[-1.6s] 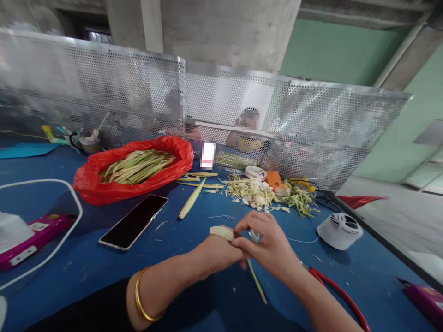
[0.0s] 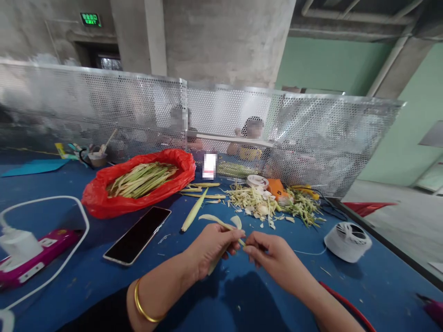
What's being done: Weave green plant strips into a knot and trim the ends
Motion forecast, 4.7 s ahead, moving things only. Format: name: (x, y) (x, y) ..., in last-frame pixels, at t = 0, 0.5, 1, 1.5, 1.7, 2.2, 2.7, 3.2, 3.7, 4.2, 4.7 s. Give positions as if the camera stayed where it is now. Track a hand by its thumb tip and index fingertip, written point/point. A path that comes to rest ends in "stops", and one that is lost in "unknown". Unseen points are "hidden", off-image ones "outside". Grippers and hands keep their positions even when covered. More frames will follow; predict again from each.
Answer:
interwoven pale green plant strips: (237, 237) (235, 237) (240, 229) (237, 229) (235, 228) (249, 251) (248, 254) (250, 255) (255, 264) (253, 261) (251, 256)
left hand: (247, 232)/(244, 239) (245, 231)/(241, 238) (247, 230)/(241, 224) (241, 228)/(234, 223) (239, 226)/(237, 223) (256, 248)/(255, 258) (256, 257)/(251, 260) (257, 264)/(250, 275) (259, 275)/(250, 286) (262, 259)/(262, 272) (261, 265)/(254, 285)
right hand: (245, 248)/(252, 260) (254, 237)/(256, 248) (235, 245)/(238, 255) (233, 252)/(238, 269) (237, 252)/(241, 268) (248, 232)/(256, 247) (252, 231)/(256, 246) (246, 242)/(249, 253) (247, 241)/(252, 252) (256, 225)/(250, 235) (246, 240)/(248, 254)

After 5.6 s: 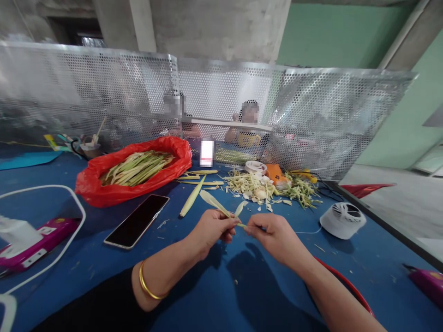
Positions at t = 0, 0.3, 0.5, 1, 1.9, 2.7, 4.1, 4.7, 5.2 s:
interwoven pale green plant strips: (235, 220) (238, 226) (241, 230) (238, 215) (235, 213) (232, 220) (232, 215) (249, 204) (239, 220)
left hand: (245, 218)/(239, 224) (245, 215)/(246, 229) (250, 231)/(248, 236) (246, 218)/(246, 215) (239, 214)/(236, 207) (237, 215)/(236, 217) (236, 205)/(238, 215) (215, 195)/(221, 200) (243, 218)/(244, 219)
right hand: (247, 226)/(251, 240) (248, 214)/(246, 229) (243, 219)/(247, 229) (255, 211)/(253, 216) (236, 226)/(244, 245) (235, 232)/(240, 248) (243, 213)/(241, 219) (263, 207)/(254, 206) (253, 215)/(242, 212)

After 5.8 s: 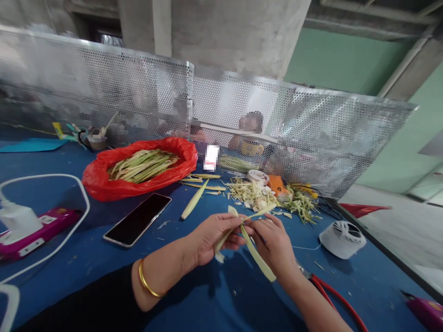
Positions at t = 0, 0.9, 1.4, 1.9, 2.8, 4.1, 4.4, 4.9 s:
interwoven pale green plant strips: (242, 223) (244, 238) (247, 248) (247, 231) (250, 249) (241, 233) (243, 233) (247, 230)
left hand: (245, 218)/(249, 220) (248, 242)/(252, 252) (256, 253)/(256, 262) (251, 237)/(254, 226) (260, 254)/(255, 263) (247, 225)/(247, 229) (243, 225)/(247, 230) (249, 237)/(251, 231)
right hand: (250, 227)/(246, 235) (248, 228)/(245, 226) (250, 227)/(246, 232) (252, 220)/(250, 228) (247, 233)/(257, 250) (254, 230)/(253, 236) (247, 227)/(246, 233) (251, 226)/(249, 230)

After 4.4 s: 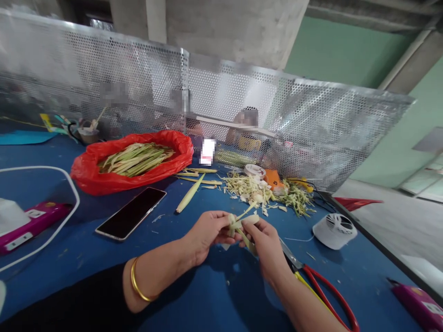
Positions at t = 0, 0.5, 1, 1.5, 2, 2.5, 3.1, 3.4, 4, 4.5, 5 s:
interwoven pale green plant strips: (237, 226) (241, 223) (228, 213) (234, 222) (243, 225) (241, 223) (237, 220) (236, 222) (238, 229) (244, 241) (246, 241)
left hand: (237, 218)/(241, 223) (242, 229)/(245, 223) (231, 209)/(223, 205) (234, 223)/(235, 218) (246, 231)/(246, 231) (246, 224)/(243, 224) (235, 219)/(233, 215) (233, 221)/(229, 219) (234, 230)/(235, 229) (238, 243)/(240, 243) (241, 243)/(248, 234)
right hand: (241, 220)/(240, 226) (244, 219)/(243, 223) (236, 228)/(240, 220) (241, 228)/(232, 219) (248, 218)/(254, 232) (246, 214)/(250, 230) (251, 212)/(246, 217) (242, 219)/(248, 231) (239, 223)/(242, 232) (242, 224)/(245, 233) (245, 226)/(247, 233)

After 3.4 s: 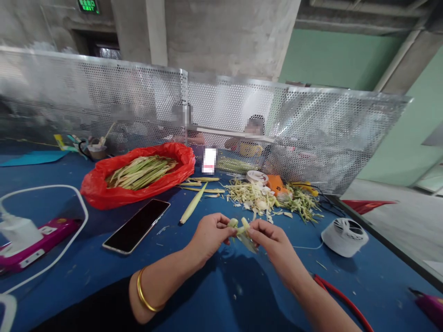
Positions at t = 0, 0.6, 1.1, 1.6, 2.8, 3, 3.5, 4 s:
interwoven pale green plant strips: (240, 231) (243, 238) (249, 251) (251, 250) (259, 266) (261, 279) (232, 221) (231, 220)
left hand: (237, 230)/(233, 228) (238, 240)/(239, 238) (243, 253)/(245, 253) (246, 253)/(253, 244) (262, 269)/(257, 270) (262, 287)/(257, 292) (240, 223)/(236, 229) (237, 222)/(234, 225)
right hand: (246, 228)/(252, 240) (243, 232)/(247, 242) (246, 233)/(249, 242) (249, 235)/(252, 242) (256, 214)/(258, 227) (249, 220)/(252, 232) (249, 223)/(250, 236) (244, 231)/(248, 246)

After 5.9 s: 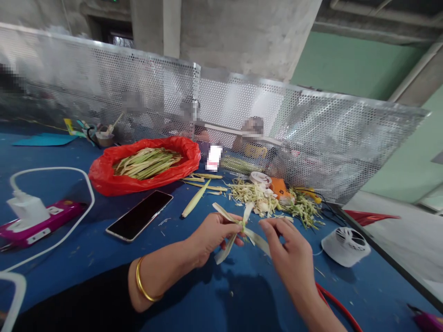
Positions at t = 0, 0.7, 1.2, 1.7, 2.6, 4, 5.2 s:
interwoven pale green plant strips: (242, 227) (248, 245) (237, 233) (239, 234) (251, 250) (251, 256) (249, 250)
left hand: (244, 228)/(244, 221) (258, 244)/(256, 255) (250, 223)/(244, 238) (250, 237)/(242, 242) (259, 253)/(247, 265) (260, 248)/(252, 263) (256, 253)/(252, 254)
right hand: (260, 222)/(258, 229) (251, 225)/(253, 236) (244, 232)/(247, 242) (250, 235)/(254, 246) (251, 226)/(250, 239) (254, 225)/(252, 232) (248, 225)/(254, 242)

